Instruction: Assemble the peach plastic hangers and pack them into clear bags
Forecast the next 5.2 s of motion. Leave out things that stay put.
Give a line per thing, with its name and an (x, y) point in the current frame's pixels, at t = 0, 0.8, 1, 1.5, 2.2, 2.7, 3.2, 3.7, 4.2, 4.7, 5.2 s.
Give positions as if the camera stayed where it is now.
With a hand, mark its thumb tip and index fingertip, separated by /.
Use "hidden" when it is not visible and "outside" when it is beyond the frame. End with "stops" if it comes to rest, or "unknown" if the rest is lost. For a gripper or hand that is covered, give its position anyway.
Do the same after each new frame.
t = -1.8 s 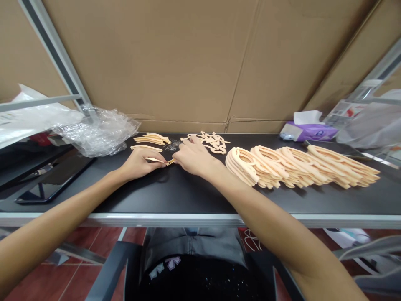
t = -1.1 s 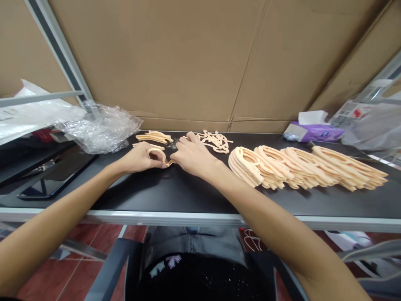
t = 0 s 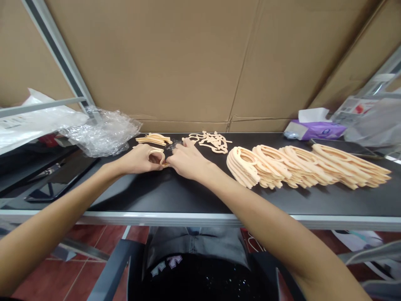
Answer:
peach plastic hanger hook: (159, 155) (169, 173) (175, 176) (175, 176) (172, 175) (171, 175) (175, 153) (156, 149) (157, 149) (153, 161) (155, 166)
peach plastic hanger arm: (176, 157) (177, 156) (176, 158) (179, 157) (177, 156) (179, 155) (152, 158) (140, 159) (139, 156) (137, 154) (136, 151)
peach plastic hanger arm: (148, 148) (148, 148) (152, 149) (160, 152) (165, 152) (181, 146) (185, 141) (184, 140) (179, 157) (179, 159) (179, 155)
left hand: (164, 167)/(159, 169) (156, 155)/(161, 151) (153, 154)/(159, 148) (160, 153)/(165, 151) (159, 156)/(160, 156) (159, 164)/(170, 163) (168, 166)/(169, 167) (166, 158)/(159, 157) (165, 159)/(162, 157) (164, 161)/(161, 163) (159, 161)/(163, 164)
right hand: (171, 161)/(174, 166) (172, 161)/(170, 163) (174, 160)/(168, 163) (181, 152)/(177, 152) (180, 150)/(182, 152) (187, 148)/(185, 150) (189, 143)/(188, 144) (180, 138)/(183, 143) (176, 158)/(179, 161) (176, 159)/(176, 161) (177, 156)/(178, 158)

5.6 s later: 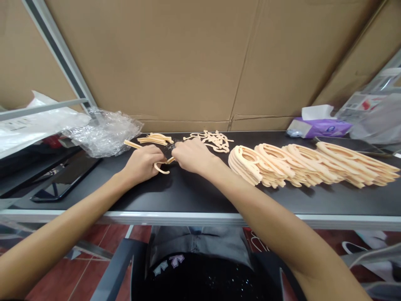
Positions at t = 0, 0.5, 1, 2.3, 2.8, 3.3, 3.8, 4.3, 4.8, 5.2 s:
peach plastic hanger hook: (159, 168) (163, 171) (164, 168) (168, 154) (166, 155) (162, 154) (155, 142) (165, 143) (172, 152) (171, 152)
peach plastic hanger arm: (137, 147) (139, 144) (137, 148) hidden hidden hidden (144, 164) (152, 166) (158, 167) (158, 166)
peach plastic hanger arm: (179, 153) (180, 150) (180, 147) (182, 154) (179, 157) (177, 154) (174, 155) (182, 162) (190, 169) (189, 169)
left hand: (161, 160)/(165, 165) (165, 161)/(166, 166) (156, 160)/(166, 163) (165, 166)/(163, 168) (161, 164)/(162, 165) (161, 163)/(160, 163) (160, 161)/(159, 157) (164, 156)/(163, 156) (164, 159)/(165, 160) (165, 160)/(168, 154)
right hand: (180, 154)/(177, 158) (173, 152)/(175, 158) (173, 154)/(176, 158) (174, 161)/(177, 166) (170, 163)/(170, 166) (167, 160)/(171, 163) (167, 157)/(172, 160) (168, 157)/(174, 160) (183, 144)/(185, 148) (202, 150)/(199, 150)

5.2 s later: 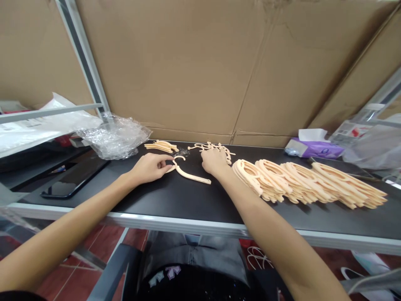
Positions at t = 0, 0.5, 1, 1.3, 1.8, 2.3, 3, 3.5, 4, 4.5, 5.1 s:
peach plastic hanger hook: (177, 160) (177, 157) (177, 156) (165, 156) (156, 153) (150, 149) (143, 147) stops
peach plastic hanger arm: (164, 171) (157, 171) (150, 170) (138, 173) (131, 176) (131, 170) (129, 170) (131, 168) stops
peach plastic hanger arm: (194, 177) (191, 176) (193, 175) (185, 172) (180, 170) (178, 168) (174, 166) stops
left hand: (171, 167)/(174, 161) (172, 164)/(177, 161) (194, 178)/(195, 176) (187, 174)/(188, 176) (181, 171)/(184, 171) (180, 170)/(183, 170) (179, 167)/(180, 168) (178, 167)/(179, 169) stops
right hand: (206, 160)/(203, 160) (196, 161)/(193, 163) (192, 153)/(189, 153) (193, 144)/(188, 140) (198, 143)/(191, 139) (196, 162)/(194, 159) (187, 160)/(185, 163) (193, 157)/(191, 158) (189, 163)/(192, 167) stops

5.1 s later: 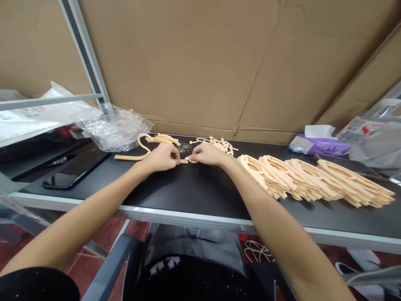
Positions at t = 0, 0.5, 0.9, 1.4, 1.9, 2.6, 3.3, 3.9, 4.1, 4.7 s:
peach plastic hanger arm: (132, 158) (132, 158) (130, 160) (129, 160) (141, 157) (134, 158) stops
peach plastic hanger arm: (172, 161) (173, 161) (172, 162) (173, 162) (180, 164) (175, 160) stops

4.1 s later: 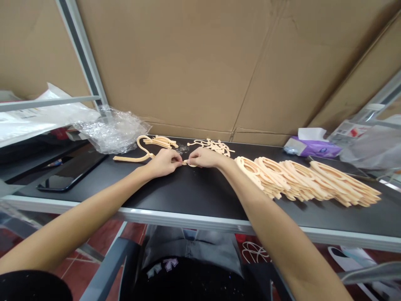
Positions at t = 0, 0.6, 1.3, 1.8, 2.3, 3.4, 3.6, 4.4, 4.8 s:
peach plastic hanger hook: (142, 140) (141, 140) (137, 142) (137, 140) (144, 137) (140, 139) (146, 140) (164, 149) (163, 151)
peach plastic hanger arm: (130, 159) (128, 159) (128, 157) (128, 157) (128, 156) (129, 155) (131, 157) (143, 158) (146, 159)
peach plastic hanger arm: (172, 162) (170, 163) (168, 162) (168, 162) (168, 164) (169, 161) (172, 162) (185, 166) (187, 167)
small wavy peach plastic hanger piece: (192, 164) (189, 165) (186, 163) (185, 165) (184, 168) (188, 164) (190, 163) (203, 170) (205, 170)
left hand: (180, 163)/(182, 165) (177, 163)/(179, 167) (175, 163)/(177, 166) (174, 164)/(176, 167) (174, 167)/(174, 170) (178, 162)/(178, 163) (180, 162)/(180, 164) (178, 166)/(184, 168) (180, 168)/(186, 169)
right hand: (190, 162)/(194, 169) (185, 164)/(187, 168) (183, 163)/(184, 165) (181, 165)/(183, 168) (180, 169)/(184, 173) (185, 163)/(185, 164) (187, 162)/(190, 167) (207, 157)/(204, 154) (208, 158)/(204, 157)

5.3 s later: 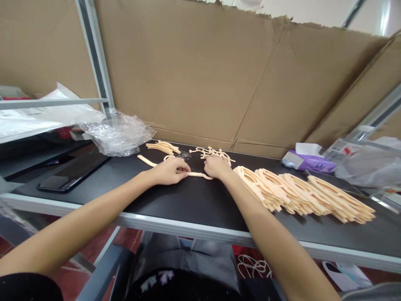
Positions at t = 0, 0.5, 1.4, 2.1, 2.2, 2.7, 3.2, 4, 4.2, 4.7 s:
peach plastic hanger hook: (168, 157) hidden hidden hidden hidden hidden hidden (167, 150) (170, 154) (187, 140)
peach plastic hanger arm: (150, 163) (150, 163) (144, 164) (146, 164) (146, 163) (146, 164) (146, 164) (154, 165) (158, 162) (170, 158)
peach plastic hanger arm: (191, 174) (191, 174) (180, 172) (179, 171) (179, 171) (181, 171) (182, 172) (184, 169) (190, 165) (206, 160)
small wavy peach plastic hanger piece: (209, 177) (209, 177) (216, 169) (217, 171) (217, 170) (219, 171) (221, 171) (217, 166) (223, 166) (236, 161)
small wavy peach plastic hanger piece: (205, 159) (198, 162) (180, 164) (179, 154) (177, 151) (181, 158) (183, 155) hidden hidden hidden
left hand: (186, 174)/(190, 176) (181, 171)/(187, 170) (179, 167)/(178, 166) (171, 157)/(178, 157) (170, 153)/(177, 150) (180, 159)/(186, 161) (190, 161)/(190, 157) (160, 148)/(161, 148) (161, 153)/(161, 153) (162, 159)/(162, 160)
right hand: (207, 163)/(205, 162) (208, 163)/(201, 160) (183, 168)/(179, 168) (184, 172)/(183, 176) (184, 172)/(183, 176) (185, 165)/(182, 160) (189, 158)/(188, 159) (183, 169)/(183, 170) (189, 164)/(187, 165) (201, 159)/(196, 159)

